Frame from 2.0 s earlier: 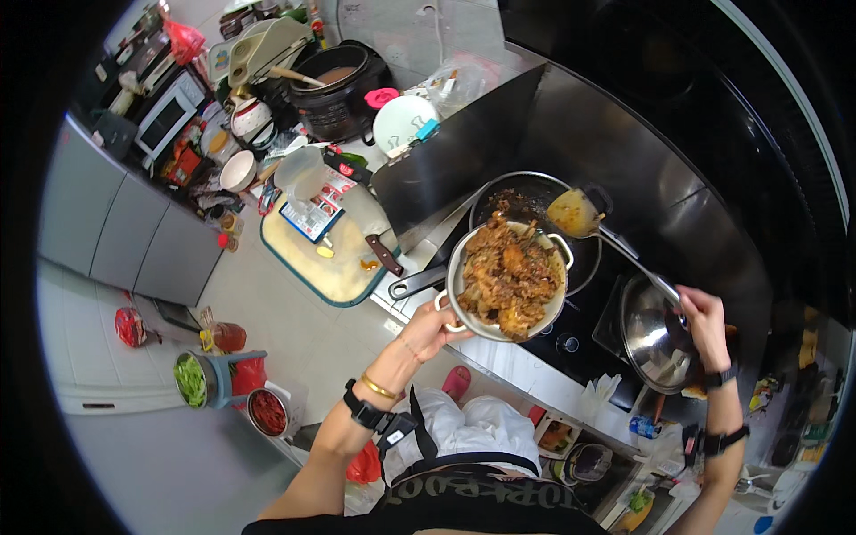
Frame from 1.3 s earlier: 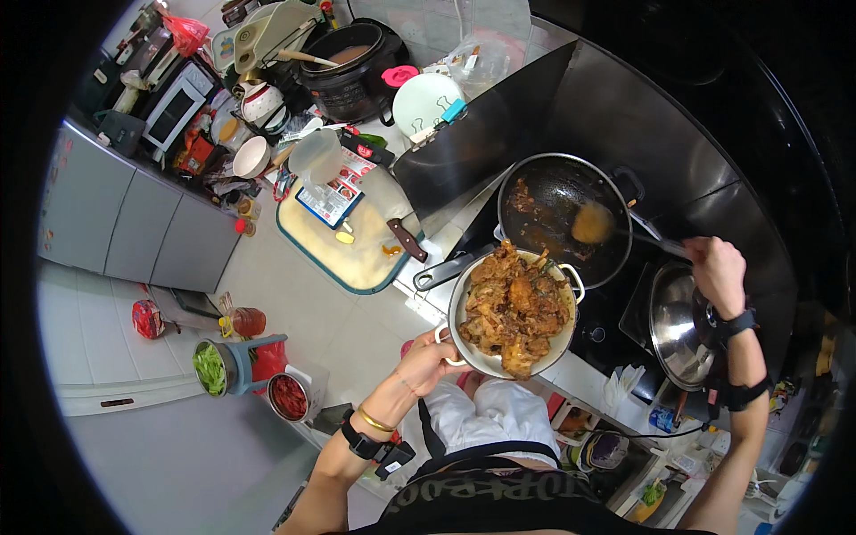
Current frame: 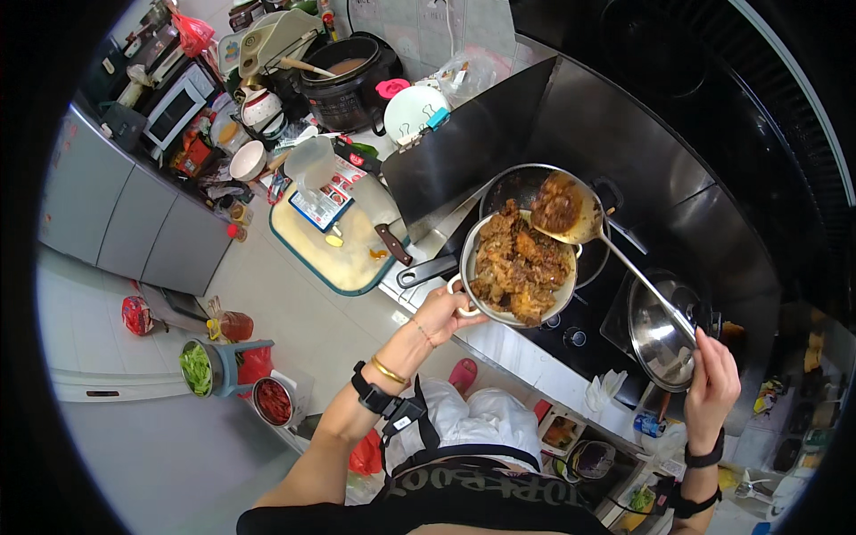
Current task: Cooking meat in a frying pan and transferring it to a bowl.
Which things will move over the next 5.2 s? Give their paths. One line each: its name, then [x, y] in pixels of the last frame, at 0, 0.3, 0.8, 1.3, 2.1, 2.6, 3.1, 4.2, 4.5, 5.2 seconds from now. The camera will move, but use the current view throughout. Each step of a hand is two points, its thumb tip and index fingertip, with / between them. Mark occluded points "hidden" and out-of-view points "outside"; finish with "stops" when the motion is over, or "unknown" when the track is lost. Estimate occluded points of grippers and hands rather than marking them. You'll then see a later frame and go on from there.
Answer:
white two-handled serving bowl: [519, 267] [530, 257] [526, 258] [483, 307] [477, 329] [474, 322] [491, 307] [460, 400] [478, 438] [502, 453]
all-steel spatula: [621, 257] [629, 276] [633, 273] [578, 243] [576, 240] [576, 240] [576, 240] [576, 240] [576, 240] hidden
left hand: [469, 305]/[477, 285] [480, 294]/[491, 272] [475, 298]/[487, 273] [428, 343]/[438, 319] [433, 348]/[442, 331] [429, 336]/[434, 325] [444, 321]/[455, 309] [421, 448]/[427, 433] [438, 482]/[442, 464] [454, 495]/[464, 480]
right hand: [704, 354]/[704, 330] [713, 391]/[713, 369] [692, 368]/[691, 352] [613, 287]/[608, 283] [602, 366]/[582, 370] [543, 397]/[535, 396] [509, 440]/[502, 437] [508, 458]/[502, 439] [528, 485]/[507, 448] [546, 483]/[532, 454]

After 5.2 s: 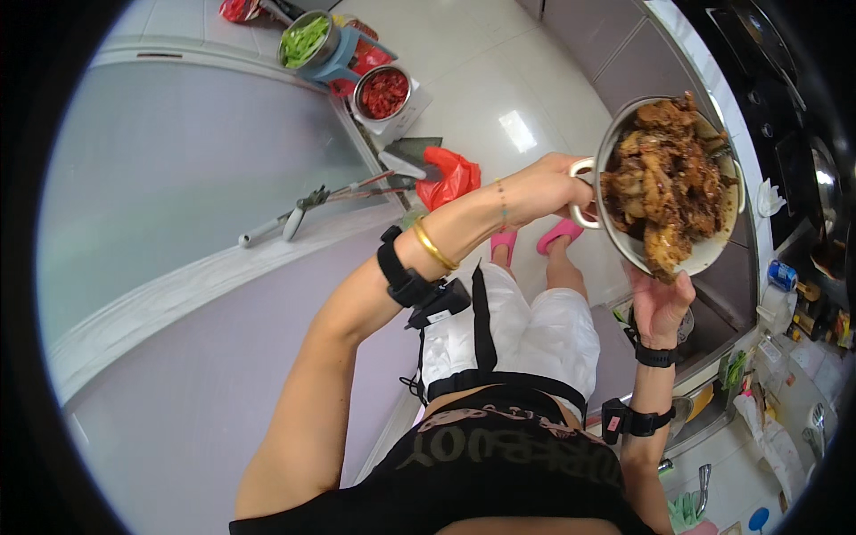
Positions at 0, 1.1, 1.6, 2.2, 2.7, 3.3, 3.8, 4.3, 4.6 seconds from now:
white two-handled serving bowl: [667, 186] [615, 286] [596, 293] [585, 323] [580, 332] [568, 366] [539, 396] [427, 383] [421, 400]
frosted glass sliding door: [214, 388] [257, 442] [244, 417] [213, 392] [206, 354] [363, 124] stops
left hand: [587, 205]/[606, 196] [298, 365]/[249, 372] [285, 344]/[236, 345] [289, 297]/[243, 303] [319, 273]/[270, 276] [493, 372]/[469, 317] [524, 326]/[529, 311] [452, 315]/[463, 296] [430, 334]/[445, 310]
right hand: [684, 273]/[670, 234] [681, 303]/[668, 261] [656, 302]/[646, 261] [642, 311]/[626, 267] [639, 310]/[622, 265] [640, 328]/[621, 278] [628, 331]/[609, 284] [510, 367]/[513, 325] [495, 384]/[503, 346]

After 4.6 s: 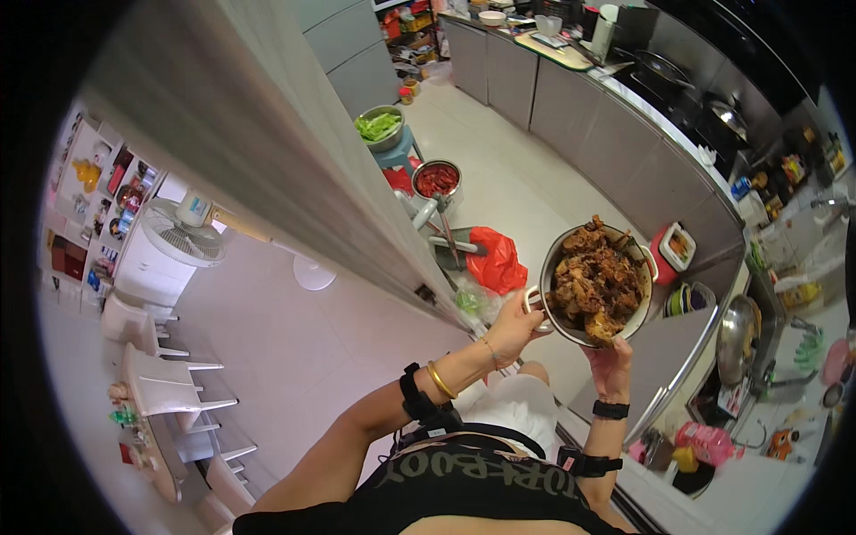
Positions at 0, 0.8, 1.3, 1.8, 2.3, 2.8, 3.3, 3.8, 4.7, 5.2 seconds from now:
white two-handled serving bowl: [597, 285] [486, 391] [312, 431] [236, 445] [191, 434] [205, 429] [205, 433] [178, 439] [178, 439] hidden
left hand: [543, 317]/[550, 291] [498, 413]/[489, 394] [355, 447]/[345, 435] [274, 469]/[268, 461] [211, 457]/[205, 450] [230, 448]/[228, 444] [232, 453]/[234, 451] [213, 432]/[212, 426] [236, 353]/[240, 342] [506, 370]/[521, 360]
right hand: [619, 337]/[604, 315] [558, 381]/[544, 369] [374, 399]/[371, 395] [269, 422]/[273, 429] [198, 418]/[206, 425] [220, 401]/[227, 405] [254, 413]/[257, 414] [245, 408]/[245, 404] [291, 338]/[289, 315] [536, 355]/[546, 326]

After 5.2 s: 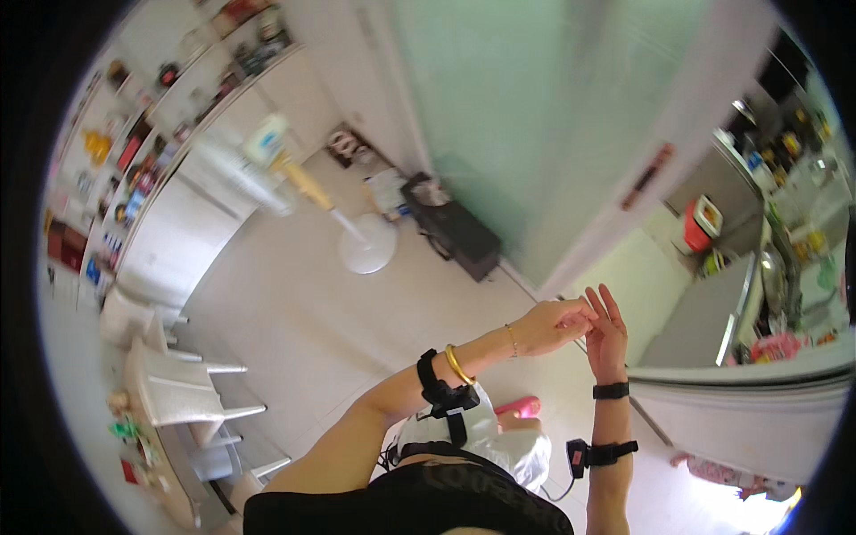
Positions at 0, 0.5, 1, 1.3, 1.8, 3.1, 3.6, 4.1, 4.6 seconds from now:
domed steel wok lid with black knob: hidden [730, 92] [730, 92] [730, 92] [730, 92] [726, 108] [723, 96] [672, 37] [648, 46]
wooden-handled metal spatula: hidden hidden hidden hidden hidden [734, 119] [741, 116] [737, 106] [735, 79]
left hand: [584, 326]/[593, 317] [673, 198]/[671, 178] [611, 84]/[607, 78] [591, 54]/[590, 54] [627, 42]/[624, 43] [724, 93]/[714, 94] [728, 86]/[723, 83] [660, 21]/[657, 18] [642, 34]/[635, 29]
right hand: [598, 316]/[600, 289] [699, 258]/[690, 263] [699, 276]/[694, 275] [713, 260]/[712, 261] [740, 320]/[740, 327] [726, 141]/[732, 146] [733, 144]/[739, 149] [735, 140]/[736, 144] [736, 135]/[740, 128]

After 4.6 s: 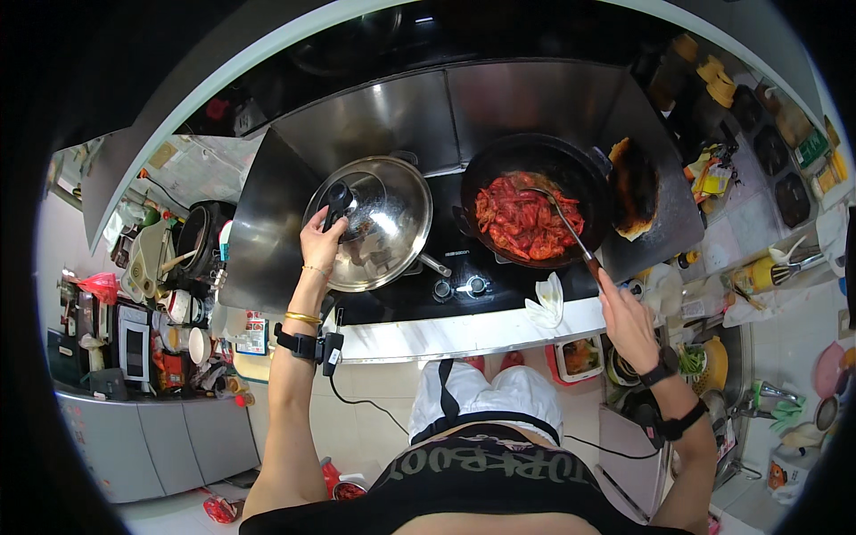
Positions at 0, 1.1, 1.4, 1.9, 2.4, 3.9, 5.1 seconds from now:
domed steel wok lid with black knob: [369, 223] [366, 225] [368, 224] [375, 245] stops
wooden-handled metal spatula: [570, 229] [601, 201] [576, 235] [565, 232] [573, 284] [645, 210] [645, 210]
left hand: [346, 218]/[331, 206] [345, 213]/[330, 209] [341, 222]/[315, 210] [381, 215]/[341, 183] [393, 235]/[359, 202] [340, 414]/[317, 401] [241, 387]/[231, 375]
right hand: [606, 298]/[607, 269] [621, 258]/[626, 234] [589, 254]/[592, 242] [604, 297]/[609, 273] [611, 341]/[613, 328] [447, 374]/[476, 373] [309, 332]/[329, 357]

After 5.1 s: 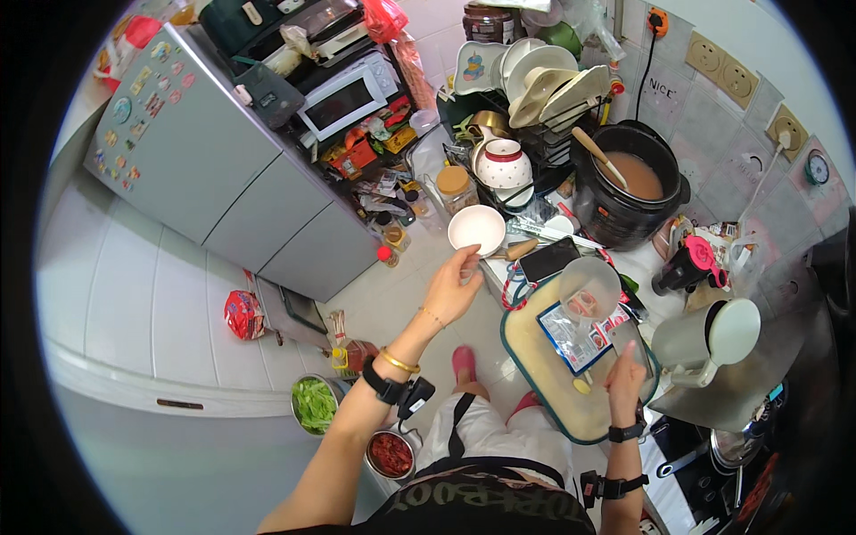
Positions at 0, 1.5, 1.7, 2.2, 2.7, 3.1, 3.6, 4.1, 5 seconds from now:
wooden-handled metal spatula: [758, 494] [758, 494] [758, 494] [758, 494] [758, 494] [758, 494] [758, 494] [758, 494] [751, 433]
gold metal bowl: [488, 126] [488, 126] [488, 126] [488, 126] [510, 122] [492, 108] [586, 250] [679, 426] [725, 445]
left hand: [475, 275]/[475, 247] [465, 173]/[466, 159] [480, 174]/[483, 159] [489, 138]/[489, 119] [490, 141]/[499, 118] [467, 134]/[470, 103] [543, 235]/[558, 232] [645, 403]/[636, 415] [681, 440]/[675, 442]
right hand: [628, 345]/[611, 380] [603, 339]/[628, 343] [607, 361]/[624, 366] [590, 334]/[599, 328] [572, 369]/[586, 362] [575, 360]/[587, 355] [563, 290]/[595, 283] [647, 451]/[648, 440] [728, 486]/[744, 475]

